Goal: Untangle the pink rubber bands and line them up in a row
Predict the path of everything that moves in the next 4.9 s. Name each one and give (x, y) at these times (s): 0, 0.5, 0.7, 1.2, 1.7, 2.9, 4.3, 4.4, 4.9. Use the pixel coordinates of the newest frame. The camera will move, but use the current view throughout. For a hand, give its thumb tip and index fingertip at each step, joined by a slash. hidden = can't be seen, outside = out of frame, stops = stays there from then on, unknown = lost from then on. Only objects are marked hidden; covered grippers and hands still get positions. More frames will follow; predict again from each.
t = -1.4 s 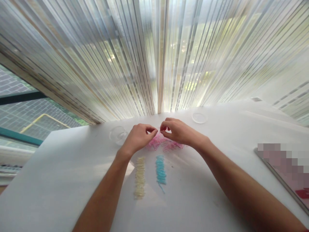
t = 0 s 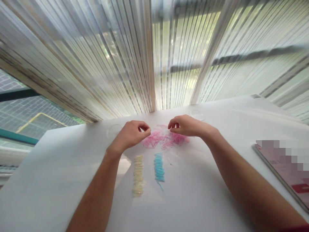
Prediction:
blue rubber band: hidden hidden (167, 136) (167, 136) (169, 133) (174, 157) (160, 186) stops
left hand: (150, 131)/(150, 133) (150, 130)/(150, 133) (150, 130)/(150, 133) (150, 130)/(150, 133) (150, 130)/(150, 134) (147, 146)/(147, 148) (154, 210)/(157, 213) (153, 209)/(159, 210) (154, 205)/(159, 204)
right hand: (173, 130)/(168, 130) (176, 133)/(173, 131) (175, 133)/(173, 133) (176, 130)/(170, 131) (174, 132)/(170, 133) (177, 159)/(174, 156) (164, 188)/(163, 192) (165, 187)/(163, 191) (169, 192)/(162, 191)

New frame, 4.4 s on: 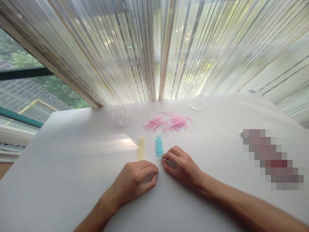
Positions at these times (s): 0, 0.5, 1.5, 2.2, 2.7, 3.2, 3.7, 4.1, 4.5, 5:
blue rubber band: (160, 159) (160, 160) (161, 166) (160, 162) (160, 162) (160, 162) (161, 163) (163, 165) (162, 163) (161, 161)
left hand: (154, 175)/(159, 175) (155, 172)/(159, 172) (155, 175)/(159, 176) (154, 171)/(159, 170) (155, 171)/(160, 171) (155, 172)/(161, 171) (156, 171)/(159, 171) (156, 171)/(161, 170) (159, 172)/(160, 167) (157, 165)/(160, 163)
right hand: (165, 160)/(163, 162) (167, 164)/(162, 163) (166, 171)/(165, 174) (170, 166)/(163, 166) (169, 167)/(161, 165) (169, 167)/(160, 165) (167, 170)/(161, 164) (168, 165)/(165, 166) (167, 164)/(163, 165) (167, 164)/(162, 164)

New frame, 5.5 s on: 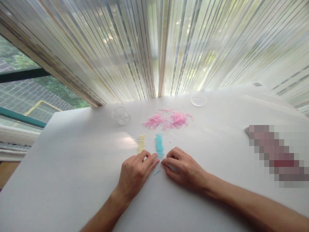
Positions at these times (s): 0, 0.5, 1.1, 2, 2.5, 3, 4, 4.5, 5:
blue rubber band: (157, 173) (157, 173) (158, 172) (160, 162) (160, 159) (160, 158) hidden hidden hidden
left hand: (156, 159)/(156, 156) (155, 159)/(155, 158) (155, 174)/(154, 173) (156, 167)/(156, 167) (156, 165)/(157, 163) (156, 162)/(157, 162) (155, 135)/(162, 136) (157, 132)/(162, 132) (148, 131)/(146, 116)
right hand: (167, 165)/(162, 166) (167, 162)/(161, 162) (167, 167)/(163, 168) (166, 168)/(164, 171) (165, 164)/(161, 164) (168, 161)/(163, 161) (177, 142)/(171, 143) (176, 142)/(171, 143) (180, 131)/(183, 107)

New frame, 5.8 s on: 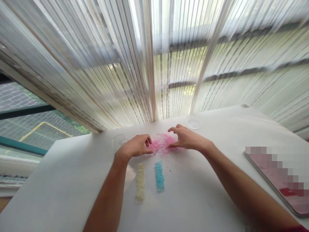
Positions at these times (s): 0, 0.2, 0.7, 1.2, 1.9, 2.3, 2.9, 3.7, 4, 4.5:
pile of pink rubber bands: (162, 144) (163, 144) (165, 142) (165, 142) (165, 143) (165, 143) (164, 144) (168, 143) (168, 144) (164, 143)
left hand: (152, 152)/(151, 146) (149, 156)/(149, 154) (163, 152)/(158, 147) (162, 147)/(165, 141) (158, 141)/(160, 142) (156, 141)/(159, 142) (157, 142)/(158, 141) (163, 145)/(165, 147) (160, 142)/(163, 144) (160, 143)/(162, 143)
right hand: (169, 146)/(167, 133) (180, 152)/(181, 143) (172, 147)/(175, 144) (171, 143)/(166, 138) (180, 138)/(177, 139) (183, 138)/(179, 139) (168, 144)/(165, 145) (181, 138)/(180, 139) (181, 138)/(179, 138) (170, 142)/(165, 143)

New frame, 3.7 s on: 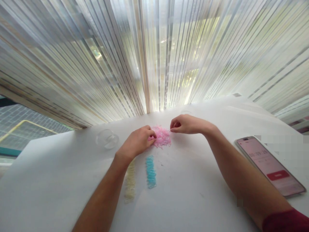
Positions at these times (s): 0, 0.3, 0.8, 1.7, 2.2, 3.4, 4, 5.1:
left hand: (154, 139)/(157, 141) (151, 136)/(154, 138) (151, 137)/(153, 136) (154, 140)/(156, 140) (153, 137)/(155, 137) (156, 134)/(155, 131) (140, 130)/(140, 130) (137, 130)/(137, 130)
right hand: (173, 131)/(172, 132) (173, 130)/(171, 131) (161, 135)/(157, 137) (175, 131)/(173, 131) (177, 132)/(174, 131) (164, 129)/(162, 131) (162, 135)/(161, 128) (172, 127)/(171, 130)

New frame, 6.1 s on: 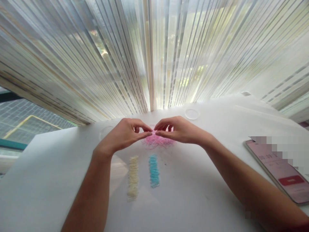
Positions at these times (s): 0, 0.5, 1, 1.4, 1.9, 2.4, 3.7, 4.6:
blue rubber band: (154, 133) (165, 121) (169, 117) (167, 119) (167, 124) (162, 178) (153, 191) (155, 188)
left hand: (153, 134)/(152, 133) (160, 134)/(158, 128) (153, 129)/(154, 129) (150, 130)/(151, 129) (150, 129)/(149, 129) (149, 130)/(150, 129) (148, 131)/(149, 131) (153, 138)/(147, 125)
right hand: (156, 134)/(154, 134) (168, 121)/(167, 122) (172, 117)/(170, 119) (171, 120)/(169, 122) (171, 125)/(169, 128) (168, 180)/(163, 182) (158, 200)/(155, 200) (174, 145)/(174, 128)

